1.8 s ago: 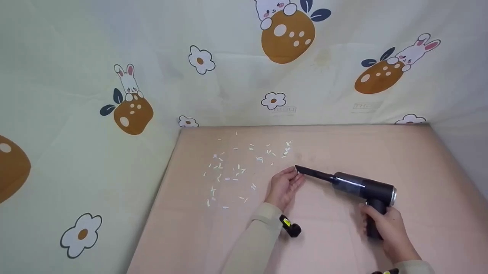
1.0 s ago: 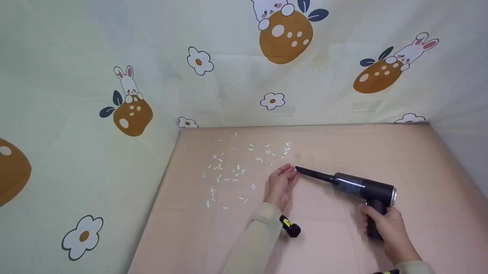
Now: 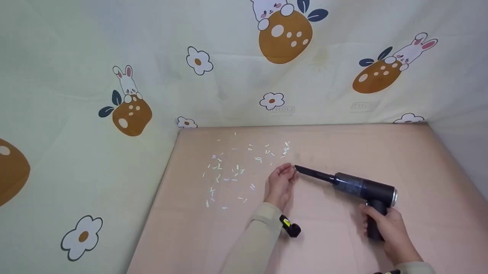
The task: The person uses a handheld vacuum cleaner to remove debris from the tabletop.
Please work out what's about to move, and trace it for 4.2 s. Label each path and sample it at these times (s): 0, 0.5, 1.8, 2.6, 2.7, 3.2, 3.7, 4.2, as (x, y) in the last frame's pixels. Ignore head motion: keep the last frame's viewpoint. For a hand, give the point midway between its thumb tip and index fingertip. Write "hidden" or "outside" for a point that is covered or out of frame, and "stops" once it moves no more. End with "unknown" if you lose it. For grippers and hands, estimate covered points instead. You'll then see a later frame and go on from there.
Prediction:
black handheld vacuum cleaner: (365, 189) (366, 189) (360, 189) (358, 190) (358, 190) (356, 191) (351, 185) (343, 182)
left hand: (291, 169) (287, 167) (309, 177) (331, 181) (330, 181) (330, 179) (326, 174) (318, 170)
right hand: (361, 207) (361, 207) (356, 207) (353, 208) (353, 208) (349, 209) (343, 203) (335, 200)

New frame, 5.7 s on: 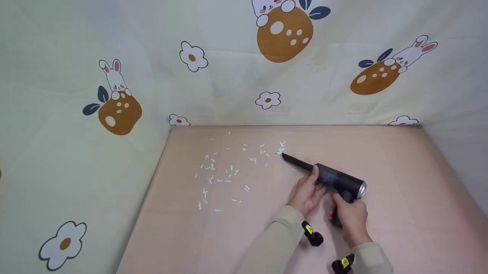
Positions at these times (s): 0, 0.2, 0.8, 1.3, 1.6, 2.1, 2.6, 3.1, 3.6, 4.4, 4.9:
black handheld vacuum cleaner: (340, 180) (341, 180) (342, 177) (341, 177) (340, 177) (337, 175) (340, 175) (339, 173) (339, 172) (336, 170) (337, 168)
left hand: (316, 169) (316, 169) (317, 168) (318, 168) (317, 167) (314, 165) (316, 165) (315, 163) (315, 162) (314, 158) (313, 158)
right hand: (332, 200) (332, 200) (335, 198) (335, 198) (334, 196) (329, 194) (331, 193) (330, 191) (330, 190) (329, 185) (328, 183)

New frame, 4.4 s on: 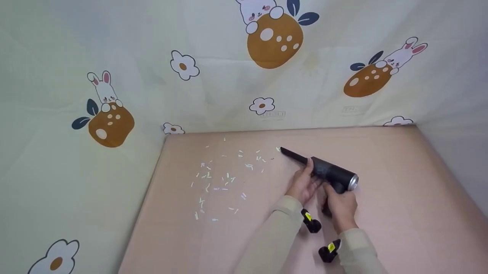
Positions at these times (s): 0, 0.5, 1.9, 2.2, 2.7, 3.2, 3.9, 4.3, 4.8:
black handheld vacuum cleaner: (333, 174) (333, 172) (330, 173) (330, 174) (331, 176) (328, 177) (324, 177) stops
left hand: (310, 162) (310, 162) (306, 165) (306, 167) (306, 168) (304, 169) (299, 170) stops
right hand: (326, 189) (325, 187) (324, 191) (322, 194) (323, 196) (321, 197) (318, 197) stops

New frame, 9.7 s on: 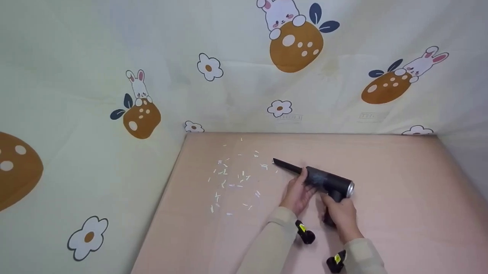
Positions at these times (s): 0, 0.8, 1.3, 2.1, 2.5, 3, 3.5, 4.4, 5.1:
black handheld vacuum cleaner: (328, 181) (331, 186) (333, 188) (334, 192) (332, 190) (327, 187) (324, 186) (321, 183) (320, 183)
left hand: (304, 171) (307, 175) (309, 178) (309, 180) (307, 180) (303, 178) (301, 177) stops
right hand: (321, 199) (325, 205) (327, 208) (327, 210) (326, 209) (322, 206) (319, 204) (316, 203) (314, 202)

